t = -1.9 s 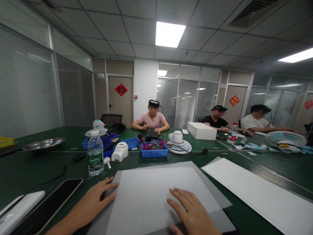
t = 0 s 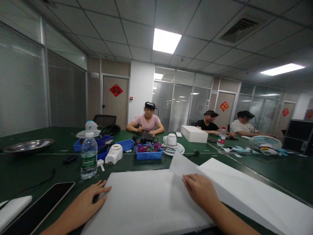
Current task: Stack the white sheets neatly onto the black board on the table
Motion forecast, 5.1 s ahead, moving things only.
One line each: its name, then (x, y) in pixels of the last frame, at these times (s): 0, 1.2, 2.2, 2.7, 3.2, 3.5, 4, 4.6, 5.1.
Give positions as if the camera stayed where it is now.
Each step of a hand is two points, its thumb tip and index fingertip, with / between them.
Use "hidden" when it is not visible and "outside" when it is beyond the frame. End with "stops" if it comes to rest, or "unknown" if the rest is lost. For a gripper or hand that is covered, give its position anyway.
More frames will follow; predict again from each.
opaque white sheet: (259, 193) (259, 193) (269, 199) (207, 200) (178, 195) (159, 197) (159, 197) (155, 197) (158, 195)
translucent white sheet: (215, 191) (161, 196) (134, 193) (134, 193) (134, 193) hidden hidden hidden hidden
right hand: (186, 181)/(185, 180) outside/(156, 227) (208, 175)/(213, 177) (165, 217)/(171, 216) (175, 200)/(180, 204) outside/(166, 215) outside/(160, 211) outside/(157, 217) outside/(161, 219)

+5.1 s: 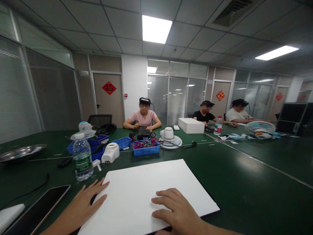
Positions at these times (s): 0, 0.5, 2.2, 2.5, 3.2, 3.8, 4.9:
black board: (149, 195) (153, 206) hidden (232, 185) (213, 182) (148, 206) (140, 204)
opaque white sheet: (149, 193) (150, 188) hidden hidden hidden (240, 170) (241, 178)
left hand: (105, 194)/(109, 182) (98, 193)/(108, 182) (96, 192)/(101, 179) (96, 193)/(99, 180) (96, 191)/(100, 179) (100, 196)/(106, 182) (102, 196)/(108, 186)
right hand: outside/(154, 215) (163, 228)/(162, 225) unknown

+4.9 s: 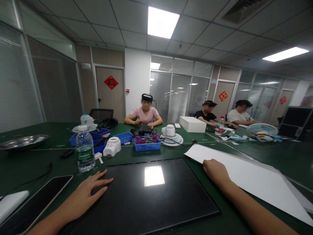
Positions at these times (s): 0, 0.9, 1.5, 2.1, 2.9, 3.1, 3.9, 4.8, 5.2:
opaque white sheet: (245, 178) (171, 191) (150, 191) (142, 195) stops
translucent white sheet: hidden hidden hidden hidden (221, 170) (221, 170) (243, 174) (174, 187) (149, 195)
translucent white sheet: hidden (243, 171) (243, 171) (240, 175) (153, 190) (150, 194) (146, 196) hidden hidden
right hand: (205, 165)/(207, 168) (173, 193)/(170, 188) (188, 170)/(185, 163) (204, 161)/(206, 166) (170, 193)/(167, 186) (169, 194)/(172, 194) (203, 163)/(205, 166) (161, 234)/(159, 206) (158, 234)/(145, 208)

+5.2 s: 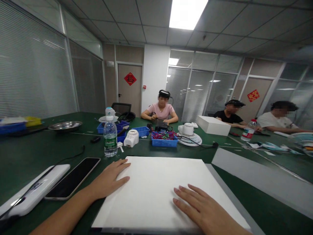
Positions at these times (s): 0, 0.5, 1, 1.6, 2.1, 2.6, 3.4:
black board: (168, 193) (168, 193) (168, 193) (168, 193) (168, 193) (168, 193) (174, 216)
opaque white sheet: (164, 189) (164, 189) (164, 189) (164, 189) (164, 189) (164, 189) (172, 183)
translucent white sheet: (174, 192) (164, 190) (166, 190) hidden hidden hidden hidden
translucent white sheet: (267, 181) (267, 181) (301, 195) (213, 194) (178, 192) (168, 189) (175, 183)
left hand: (129, 178)/(131, 164) (129, 176)/(131, 164) (128, 175)/(131, 163) (130, 175)/(131, 164) (129, 177)/(130, 163) (128, 175)/(130, 166) (125, 169)/(131, 162)
right hand: outside/(173, 204) (197, 209)/(184, 189) (235, 171)/(236, 172) outside/(180, 217) (184, 229)/(174, 211) outside/(173, 203) (194, 229)/(186, 225)

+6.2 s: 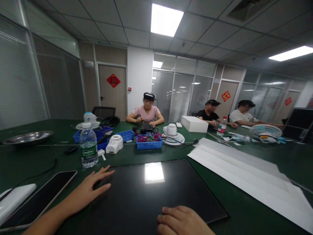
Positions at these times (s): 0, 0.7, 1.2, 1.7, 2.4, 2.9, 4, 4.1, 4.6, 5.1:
black board: (149, 196) (145, 190) stops
opaque white sheet: (247, 185) (238, 178) (163, 189) (151, 185) (144, 189) stops
translucent white sheet: hidden hidden hidden hidden hidden hidden hidden hidden (248, 184) (203, 184)
translucent white sheet: hidden hidden (232, 174) (232, 174) (232, 174) (235, 181) (160, 184) (160, 184) (151, 187) hidden
left hand: (109, 183)/(114, 171) (110, 185)/(115, 175) (111, 184)/(116, 167) (110, 190)/(116, 171) (106, 181)/(108, 173) (103, 174)/(97, 177) (108, 180)/(114, 172) (111, 182)/(115, 171) (108, 186)/(114, 176) (103, 183)/(111, 171)
right hand: (159, 234)/(158, 227) (201, 160)/(202, 163) outside/(144, 229) (171, 193)/(167, 179) (198, 165)/(198, 158) (200, 167)/(201, 170) (213, 163)/(219, 161) (212, 164)/(219, 165) (210, 164)/(212, 167) (182, 181)/(184, 182)

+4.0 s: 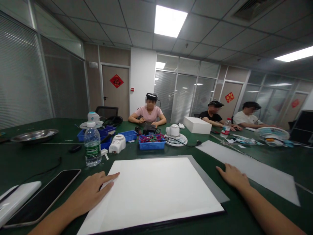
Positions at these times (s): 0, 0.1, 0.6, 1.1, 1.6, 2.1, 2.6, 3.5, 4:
translucent white sheet: hidden hidden (256, 189) (209, 188) (159, 190) (153, 191) (152, 190) hidden hidden
translucent white sheet: (164, 186) (164, 186) (155, 189) hidden hidden hidden hidden hidden hidden
translucent white sheet: (249, 168) (249, 168) (249, 168) (249, 168) (249, 168) (249, 168) (252, 167) (180, 186) (162, 189)
right hand: (219, 166)/(225, 164) (217, 167)/(225, 168) (216, 167)/(218, 170) (188, 183)/(189, 185) (189, 177)/(187, 174) (182, 185)/(184, 189) (222, 166)/(228, 163) (171, 214)/(168, 204) (191, 173)/(191, 175)

